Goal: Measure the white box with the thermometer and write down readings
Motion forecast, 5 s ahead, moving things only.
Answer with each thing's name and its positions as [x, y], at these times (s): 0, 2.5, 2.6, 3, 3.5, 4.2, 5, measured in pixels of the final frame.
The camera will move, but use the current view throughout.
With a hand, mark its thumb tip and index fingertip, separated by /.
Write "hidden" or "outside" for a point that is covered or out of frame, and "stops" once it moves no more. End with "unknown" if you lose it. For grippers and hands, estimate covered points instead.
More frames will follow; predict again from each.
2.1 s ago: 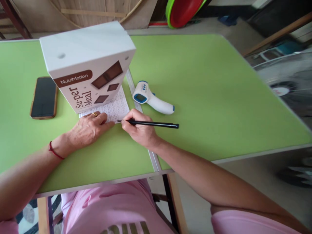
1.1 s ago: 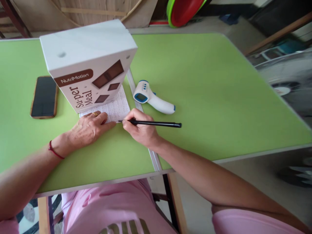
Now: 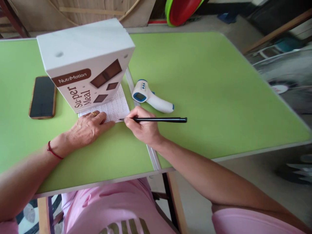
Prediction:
white NutriMotion Super Meal box: [88, 67] hidden [87, 70] [88, 81] [93, 86] stops
white and blue infrared thermometer: [151, 98] [146, 96] [144, 96] [151, 117] [107, 138] [107, 140] [115, 142]
black pen: [154, 120] [127, 126] stops
right hand: [126, 118]/[131, 123] [139, 104]/[145, 93] [139, 105]/[144, 96] [133, 127]/[127, 117] [95, 145]/[100, 140] [94, 144]/[99, 146] [106, 147]/[107, 144]

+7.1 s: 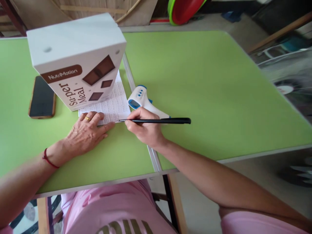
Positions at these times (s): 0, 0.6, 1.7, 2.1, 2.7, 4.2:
black pen: [156, 121] [150, 124] stops

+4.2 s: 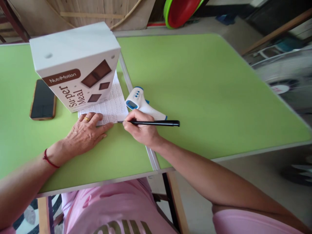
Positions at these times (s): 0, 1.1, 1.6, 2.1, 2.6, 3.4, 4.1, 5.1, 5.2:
white NutriMotion Super Meal box: [78, 68] [78, 68] [78, 68] [78, 68] [76, 71] [82, 76] [89, 82] stops
white and blue infrared thermometer: [143, 105] [143, 105] [143, 105] [143, 105] [143, 105] [111, 127] [106, 131] [103, 134] [104, 134]
black pen: [150, 123] [152, 121] [148, 123] [152, 128] [113, 156] stops
left hand: [104, 133]/[112, 124] [104, 133]/[112, 124] [104, 133]/[111, 124] [94, 121]/[89, 115] [82, 104]/[65, 88] [80, 103]/[75, 94] [82, 109]/[76, 99] stops
right hand: [124, 121]/[130, 126] [126, 120]/[131, 125] [123, 122]/[129, 127] [130, 113]/[127, 105] [127, 111]/[118, 106] [100, 130]/[102, 126] [93, 137]/[95, 129] [91, 138]/[95, 134] [91, 139]/[95, 131]

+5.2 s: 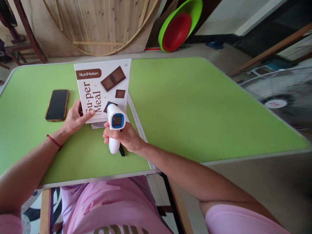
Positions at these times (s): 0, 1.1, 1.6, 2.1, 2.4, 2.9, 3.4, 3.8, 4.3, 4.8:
white NutriMotion Super Meal box: [102, 90] [93, 83] [95, 79] [99, 81] stops
white and blue infrared thermometer: [116, 127] [146, 105] stops
black pen: [121, 150] [121, 150] [121, 150] [128, 128] [142, 118] [155, 108] [153, 113] [152, 115] stops
left hand: [96, 111]/[90, 104] [91, 107]/[80, 94] [94, 108]/[83, 95] [92, 110]/[71, 87] [117, 138]/[121, 121] [135, 159]/[135, 135] [136, 159]/[138, 134] stops
right hand: [103, 134]/[106, 129] [142, 113]/[145, 109] [113, 133]/[115, 128] [131, 129]/[122, 130] [135, 121]/[143, 115] [134, 112]/[138, 112] [129, 117]/[131, 120] stops

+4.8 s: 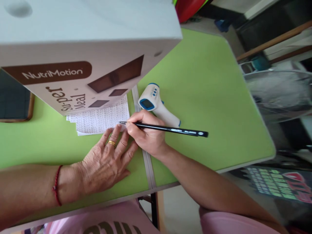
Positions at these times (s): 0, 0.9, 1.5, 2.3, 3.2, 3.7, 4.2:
white and blue infrared thermometer: [158, 106] [158, 106] [158, 106] [158, 106] [158, 106] [158, 106] [148, 102]
black pen: [165, 129] [169, 128] [168, 127] [167, 128] [146, 131] [122, 129] [122, 129]
right hand: [127, 122]/[130, 127] [131, 121]/[133, 126] [131, 121]/[134, 126] [130, 121]/[132, 125] [135, 116]/[129, 110] [127, 116]/[115, 112] [143, 112]/[149, 101]

